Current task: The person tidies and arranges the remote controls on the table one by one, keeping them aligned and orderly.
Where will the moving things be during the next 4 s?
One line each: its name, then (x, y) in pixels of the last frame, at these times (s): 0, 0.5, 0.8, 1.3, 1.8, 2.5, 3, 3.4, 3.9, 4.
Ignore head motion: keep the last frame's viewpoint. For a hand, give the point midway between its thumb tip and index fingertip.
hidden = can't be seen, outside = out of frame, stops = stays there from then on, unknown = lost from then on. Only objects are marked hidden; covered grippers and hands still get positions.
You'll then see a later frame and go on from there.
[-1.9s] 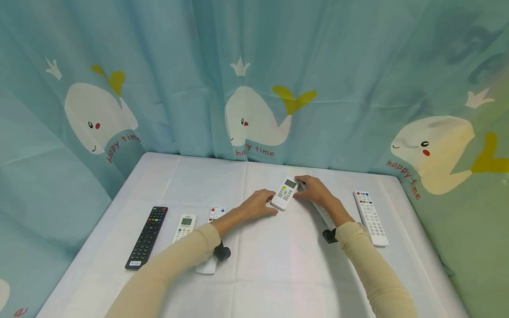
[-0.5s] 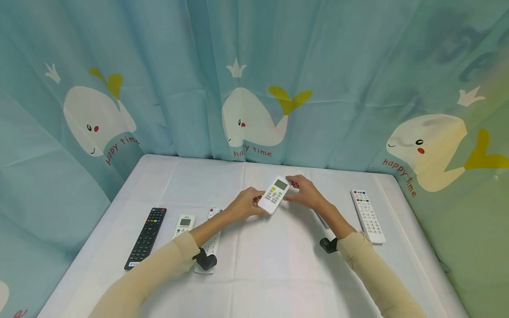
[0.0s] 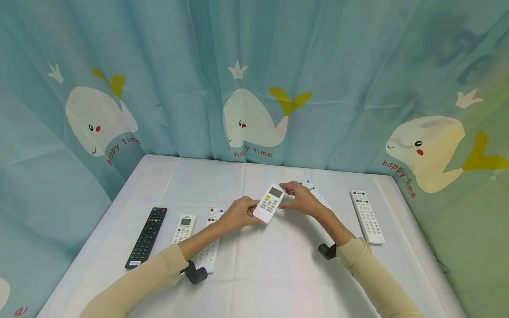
small white remote with LCD screen: (269, 203) (263, 212) (260, 219) (255, 229) (251, 237) (246, 240) stops
left hand: (262, 213) (256, 224) (255, 230) (253, 240) (249, 251) (242, 254) (240, 257) (238, 258) (235, 252) (235, 248)
right hand: (279, 196) (273, 203) (269, 208) (264, 216) (259, 224) (252, 227) stops

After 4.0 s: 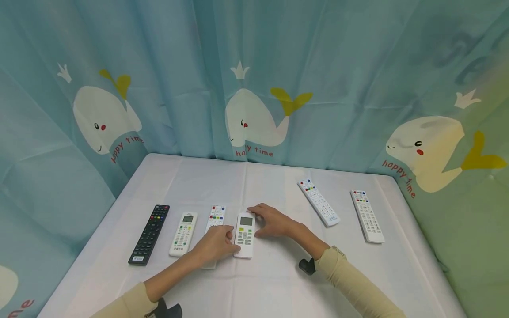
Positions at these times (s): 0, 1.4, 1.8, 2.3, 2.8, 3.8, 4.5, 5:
small white remote with LCD screen: (244, 235) (256, 236) stops
left hand: (236, 245) (260, 196) (273, 190) (291, 191) (299, 189) (304, 186) (305, 188) (305, 192)
right hand: (250, 223) (288, 213) (304, 210) (322, 213) (330, 216) (331, 218) (330, 219) (329, 224)

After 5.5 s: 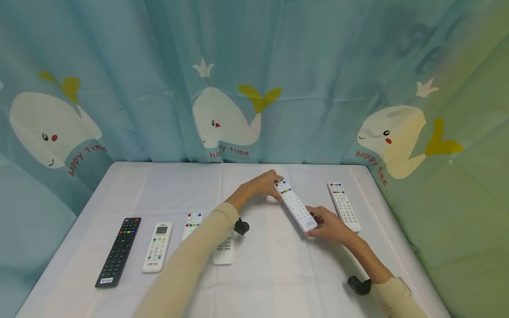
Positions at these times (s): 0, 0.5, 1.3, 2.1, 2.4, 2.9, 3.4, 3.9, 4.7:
long white TV remote: (295, 205) (291, 209) (285, 218) (273, 231) (269, 235) (264, 240) stops
left hand: (283, 189) (280, 191) (274, 197) (267, 209) (264, 213) (261, 217) stops
right hand: (307, 221) (303, 225) (294, 235) (279, 250) (273, 254) (267, 257) (264, 260) stops

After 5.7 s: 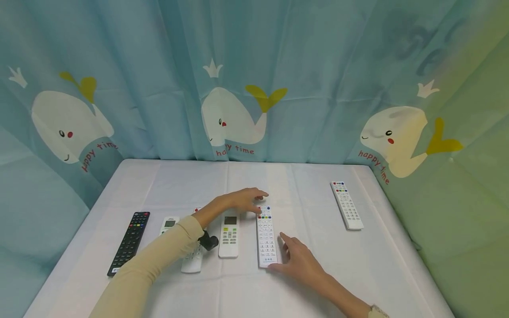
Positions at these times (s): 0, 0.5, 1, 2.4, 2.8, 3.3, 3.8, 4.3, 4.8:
left hand: (265, 205) (280, 198) (296, 205) (335, 216) (344, 215) (342, 215) (345, 215) stops
right hand: (274, 252) (289, 238) (312, 226) (357, 218) (357, 219) (356, 218) (353, 217) stops

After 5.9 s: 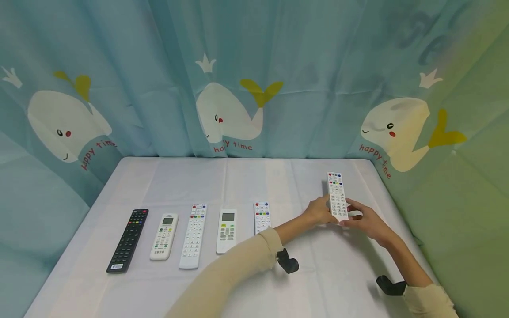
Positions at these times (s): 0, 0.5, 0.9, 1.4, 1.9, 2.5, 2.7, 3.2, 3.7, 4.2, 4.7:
white TV remote with gray buttons: (337, 196) (333, 197) (327, 198) (322, 203) (311, 212) (300, 223) (299, 225) stops
left hand: (335, 210) (330, 210) (324, 212) (320, 218) (309, 227) (299, 238) (297, 240) stops
right hand: (343, 211) (338, 212) (333, 214) (328, 221) (317, 230) (308, 241) (307, 242) (307, 244) stops

